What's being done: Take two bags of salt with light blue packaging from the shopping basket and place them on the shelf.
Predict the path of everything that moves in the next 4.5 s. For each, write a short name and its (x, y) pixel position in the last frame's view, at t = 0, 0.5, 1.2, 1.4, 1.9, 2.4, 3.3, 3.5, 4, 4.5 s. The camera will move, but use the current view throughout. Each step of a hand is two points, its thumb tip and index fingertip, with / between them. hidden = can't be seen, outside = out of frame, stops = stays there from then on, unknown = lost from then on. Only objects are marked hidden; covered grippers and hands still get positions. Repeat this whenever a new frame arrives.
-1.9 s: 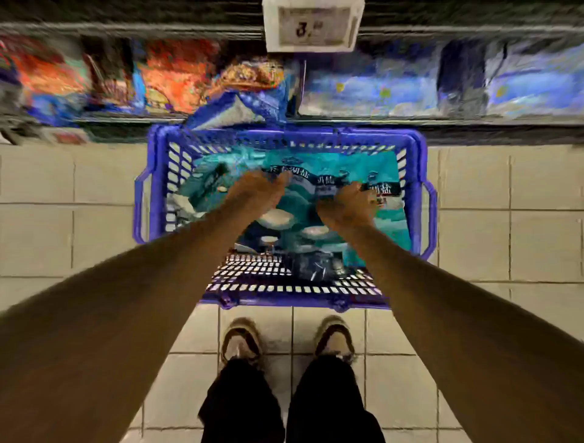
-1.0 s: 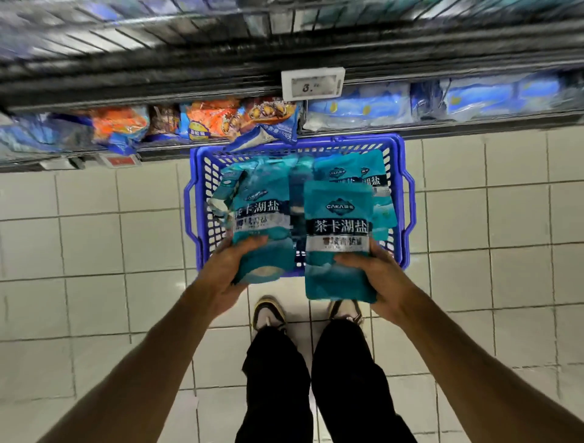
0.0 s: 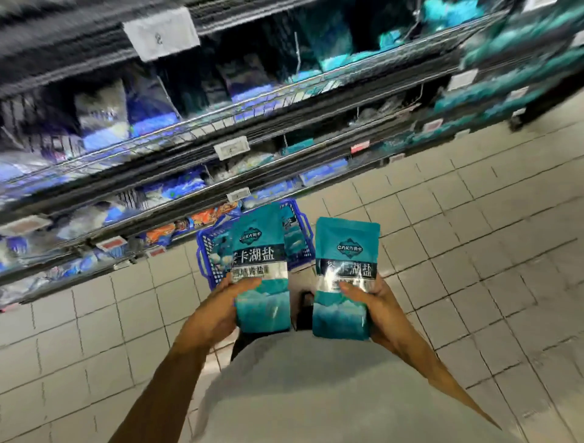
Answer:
teal salt pouch with black and silver label: (260, 269) (332, 276) (468, 361) (517, 331) outside outside outside outside outside outside
teal salt pouch with black and silver label: (345, 278) (417, 401) outside outside outside outside outside outside outside outside
left hand: (265, 289)/(268, 276) (338, 270)/(334, 258) (477, 359)/(463, 342) (531, 330)/(503, 314) outside outside outside outside outside outside
right hand: (339, 289)/(341, 271) (396, 393)/(404, 378) outside outside/(576, 441) outside outside outside outside outside outside

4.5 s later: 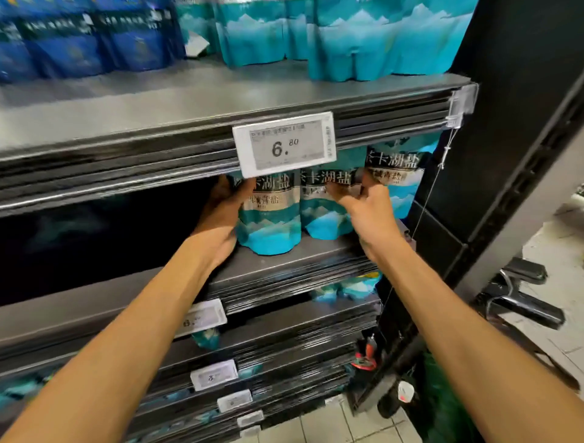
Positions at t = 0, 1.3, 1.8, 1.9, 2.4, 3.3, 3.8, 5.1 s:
teal salt pouch with black and silver label: (269, 196) (309, 192) (308, 192) (308, 192) (308, 192) hidden hidden hidden
teal salt pouch with black and silver label: (327, 187) (363, 180) (360, 180) (360, 180) hidden hidden hidden hidden
left hand: (257, 180)/(255, 171) (318, 231)/(299, 193) (257, 247)/(245, 229) (219, 276)/(220, 269) outside outside unknown
right hand: (331, 195)/(337, 189) (364, 218)/(385, 206) (361, 257)/(365, 258) (343, 280)/(347, 286) (255, 409)/(267, 427) outside outside unknown

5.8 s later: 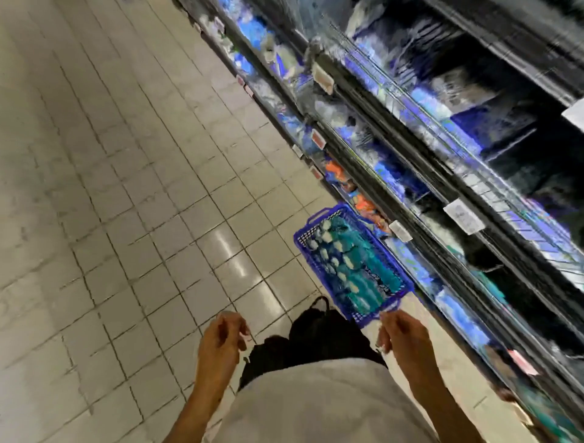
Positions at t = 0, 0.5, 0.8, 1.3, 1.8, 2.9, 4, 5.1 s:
teal salt pouch with black and silver label: hidden (375, 267) (375, 267) (375, 267) (375, 272) (370, 260) (567, 332) outside
teal salt pouch with black and silver label: hidden (386, 280) (386, 280) (386, 280) (382, 281) (379, 276) outside hidden
left hand: (235, 315)/(246, 327) (305, 240)/(307, 248) (328, 259)/(325, 266) (354, 275)/(352, 275) (367, 288)/(356, 273) (332, 286)/(338, 277) (394, 312)/(428, 285) outside
right hand: (382, 315)/(386, 337) (380, 298)/(377, 310) (374, 300)/(367, 303) (372, 292)/(377, 297) (375, 288)/(378, 293) (344, 298)/(359, 293) (458, 415)/(459, 394) outside

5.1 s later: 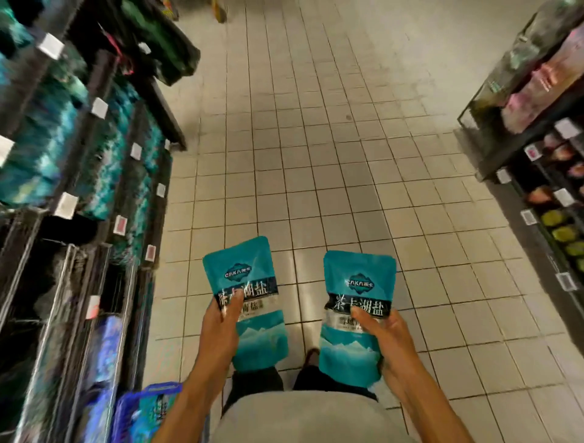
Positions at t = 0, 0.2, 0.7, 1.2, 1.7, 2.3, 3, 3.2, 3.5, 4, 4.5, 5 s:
teal salt pouch with black and silver label: (247, 304) (248, 263) (219, 141) (231, 71) (218, 33) outside outside outside outside outside outside outside
teal salt pouch with black and silver label: (355, 318) (347, 269) (297, 145) (297, 72) (272, 22) outside outside outside outside outside outside outside
left hand: (240, 291)/(244, 290) (242, 253)/(245, 255) (216, 135)/(219, 145) (228, 70)/(229, 79) (214, 35)/(214, 37) outside outside outside outside outside outside outside
right hand: (350, 317)/(352, 301) (343, 267)/(344, 258) (294, 141)/(301, 149) (295, 67)/(300, 78) (269, 14)/(273, 28) outside outside outside outside outside outside outside

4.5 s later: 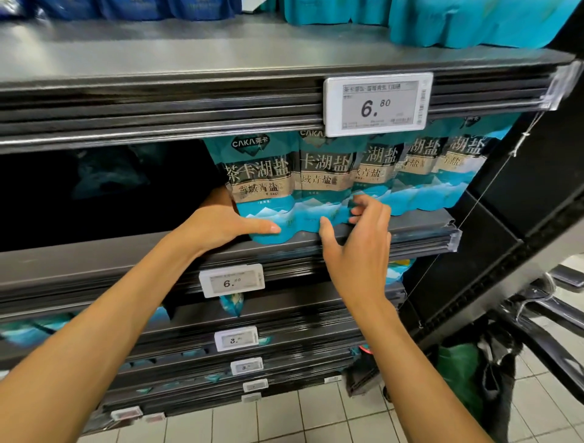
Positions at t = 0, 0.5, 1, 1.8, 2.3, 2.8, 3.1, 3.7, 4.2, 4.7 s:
teal salt pouch with black and silver label: (259, 181) (245, 188) (247, 190) (257, 182) (255, 182) (255, 182) hidden hidden hidden hidden
left hand: (282, 229)/(276, 209) (272, 227)/(265, 209) (259, 240)/(257, 215) (266, 229)/(247, 206) (173, 242)/(162, 226) outside outside outside unknown
right hand: (323, 219)/(350, 202) (263, 204)/(286, 193) (256, 191)/(283, 202) (275, 212)/(309, 192) (304, 263)/(305, 258) (280, 409)/(272, 416) outside outside outside outside

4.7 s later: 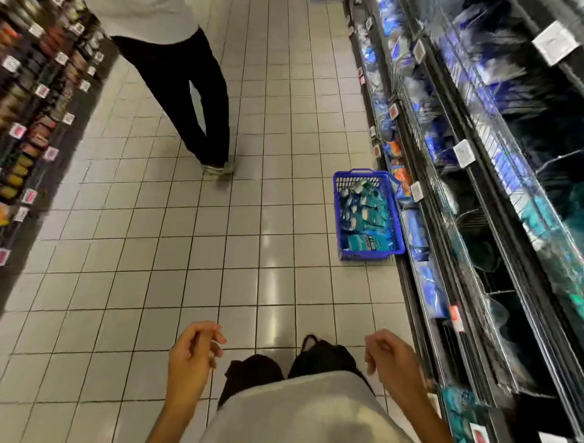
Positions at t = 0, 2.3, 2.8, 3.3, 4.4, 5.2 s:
teal salt pouch with black and silver label: (367, 242) (367, 242) (369, 241) (368, 239) (373, 169) (366, 140)
pale blue salt pouch with lake picture: hidden (370, 190) (369, 193) (369, 195) (374, 150) (390, 104)
right hand: (367, 343)/(367, 356) (357, 235)/(366, 245) (363, 233)/(370, 252) (363, 233)/(365, 240) (371, 169)/(375, 175) (363, 137)/(368, 151)

